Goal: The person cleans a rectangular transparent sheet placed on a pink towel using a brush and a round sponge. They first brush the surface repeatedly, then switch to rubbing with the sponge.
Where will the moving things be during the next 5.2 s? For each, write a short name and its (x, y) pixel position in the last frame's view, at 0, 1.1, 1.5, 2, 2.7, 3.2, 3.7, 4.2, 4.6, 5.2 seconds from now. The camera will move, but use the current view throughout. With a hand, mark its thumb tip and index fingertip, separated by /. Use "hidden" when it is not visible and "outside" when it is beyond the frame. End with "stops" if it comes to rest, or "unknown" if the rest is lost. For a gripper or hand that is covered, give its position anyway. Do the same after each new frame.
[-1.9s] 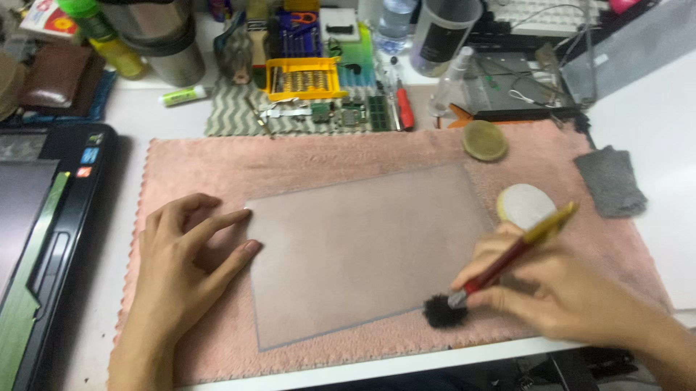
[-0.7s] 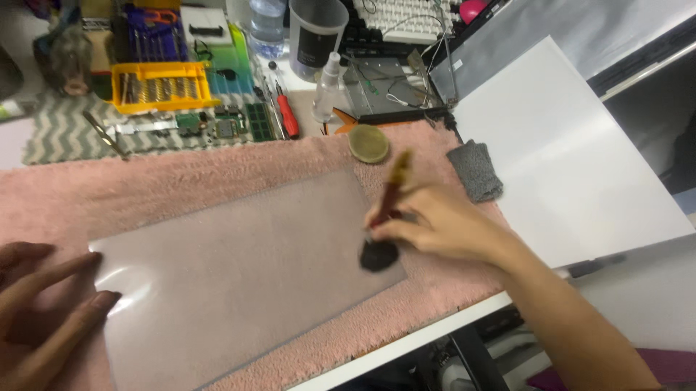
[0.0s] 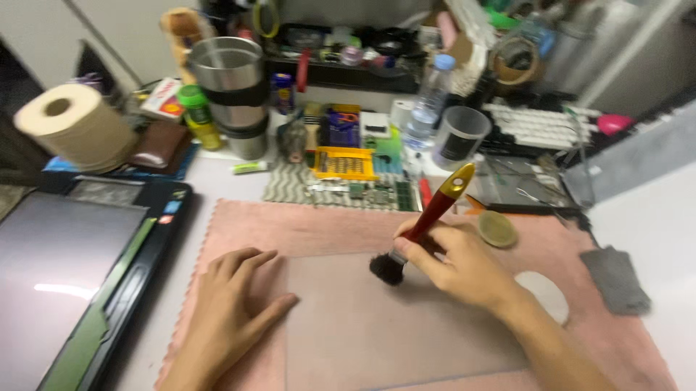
red and gold brush with black bristles: (425, 222) (312, 226) (312, 230) (322, 229) (349, 227) (364, 226) (390, 230) (397, 231) (412, 233) (434, 229)
right hand: (401, 244)/(398, 249) (285, 240)/(298, 252) (288, 248)/(301, 262) (300, 245)/(307, 257) (326, 245)/(334, 260) (346, 240)/(352, 250) (372, 244)/(373, 251) (378, 244)/(376, 247) (392, 246)/(391, 252) (413, 242)/(409, 246)

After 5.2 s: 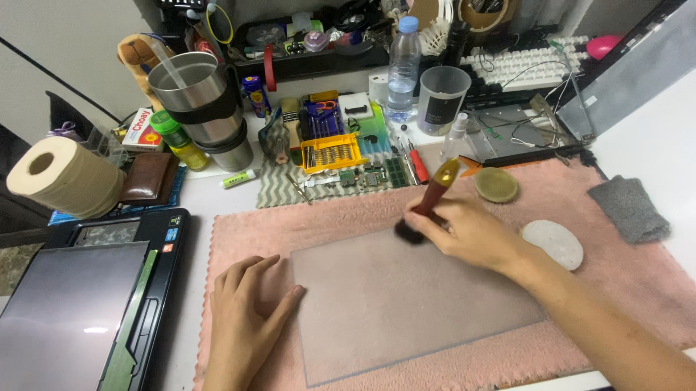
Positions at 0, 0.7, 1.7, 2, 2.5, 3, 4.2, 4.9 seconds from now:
red and gold brush with black bristles: (430, 200) (437, 200) (468, 187) (477, 186) (494, 188) (503, 183) (494, 207) (475, 210)
right hand: (411, 218)/(409, 223) (418, 220)/(414, 224) (450, 207)/(450, 214) (452, 204)/(474, 227) (467, 206)/(460, 209) (482, 204)/(481, 213) (474, 225)/(471, 233) (455, 228)/(454, 235)

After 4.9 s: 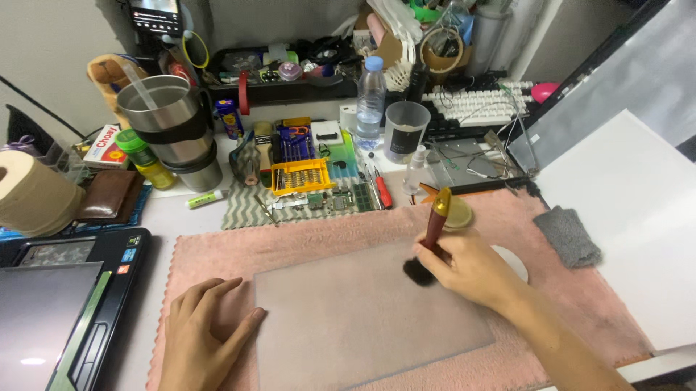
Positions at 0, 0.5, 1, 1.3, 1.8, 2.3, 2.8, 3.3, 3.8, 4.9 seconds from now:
red and gold brush with black bristles: (432, 234) (418, 239) (405, 238) (396, 244) (389, 238) (367, 246) (344, 246) (330, 244) (304, 249) (274, 270)
left hand: (260, 317)/(243, 283) (261, 315)/(244, 283) (260, 311)/(247, 286) (260, 310)/(249, 288) (261, 309)/(251, 288) (261, 308)/(250, 288) (252, 305)/(250, 290) (247, 304)/(250, 290) (239, 304)/(248, 293) (239, 296)/(245, 292)
right hand: (414, 251)/(413, 257) (400, 257)/(399, 268) (387, 255)/(385, 260) (377, 259)/(374, 261) (370, 257)/(372, 265) (347, 266)/(349, 273) (321, 259)/(324, 270) (313, 268)/(310, 270) (283, 272)/(284, 276) (259, 301)/(262, 308)

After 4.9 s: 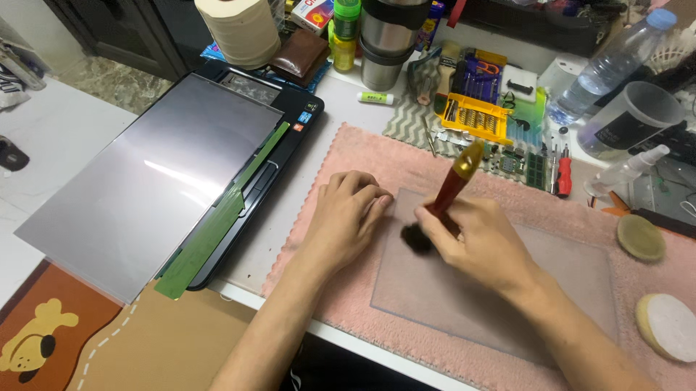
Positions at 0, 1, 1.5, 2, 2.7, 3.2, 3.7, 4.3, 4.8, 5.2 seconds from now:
red and gold brush with black bristles: (446, 195) (481, 227) (504, 230) (513, 244) (543, 241) (541, 246) (559, 246) (602, 253) (632, 274) (664, 284)
right hand: (418, 216)/(413, 224) (454, 230)/(446, 237) (479, 244)/(471, 251) (482, 253)/(473, 253) (517, 249)/(502, 249) (509, 258)/(497, 257) (529, 252)/(519, 249) (565, 260)/(551, 257) (589, 287)/(576, 277) (617, 292)/(601, 287)

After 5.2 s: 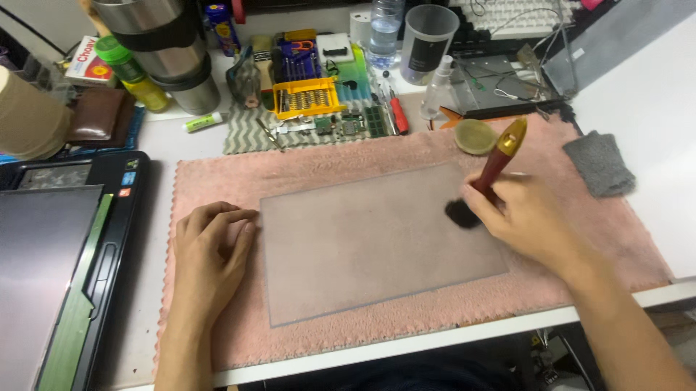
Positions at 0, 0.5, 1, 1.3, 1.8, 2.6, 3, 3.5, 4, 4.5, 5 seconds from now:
red and gold brush with black bristles: (489, 173) (500, 184) (525, 192) (526, 199) (493, 208) (456, 220) (421, 223) (405, 228) (386, 233) (380, 240) (362, 235)
right hand: (461, 197)/(455, 198) (467, 204)/(457, 204) (488, 213)/(485, 222) (490, 218)/(489, 228) (457, 230)/(446, 234) (425, 241)/(423, 244) (399, 240)/(396, 238) (381, 249)/(380, 247) (358, 261)/(354, 256) (351, 259)/(356, 269) (335, 253)/(347, 264)

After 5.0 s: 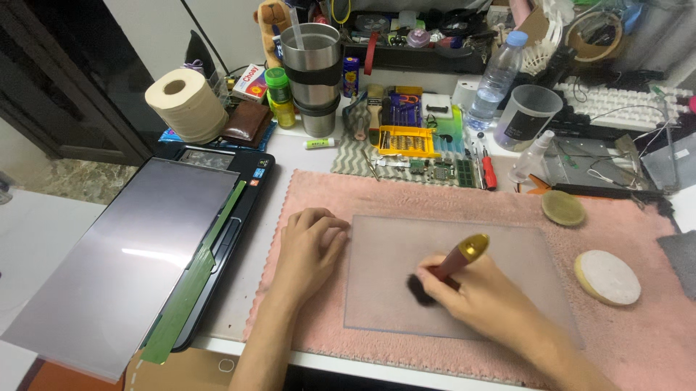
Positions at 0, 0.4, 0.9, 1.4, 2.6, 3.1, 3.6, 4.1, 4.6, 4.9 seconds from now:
red and gold brush with black bristles: (448, 267) (438, 267) (421, 267) (397, 264) (389, 279) (432, 287) (454, 291) (496, 289) (533, 307) (582, 313)
left hand: (343, 235)/(348, 229) (343, 234)/(349, 229) (343, 234)/(349, 229) (343, 234)/(347, 227) (358, 250)/(350, 228) stops
right hand: (421, 276)/(427, 290) (412, 276)/(422, 293) (395, 274)/(408, 295) (374, 272)/(389, 289) (369, 290)/(369, 300) (403, 298)/(414, 313) (427, 301)/(429, 310) (469, 305)/(475, 325) (491, 317)/(485, 323) (529, 315)/(523, 314)

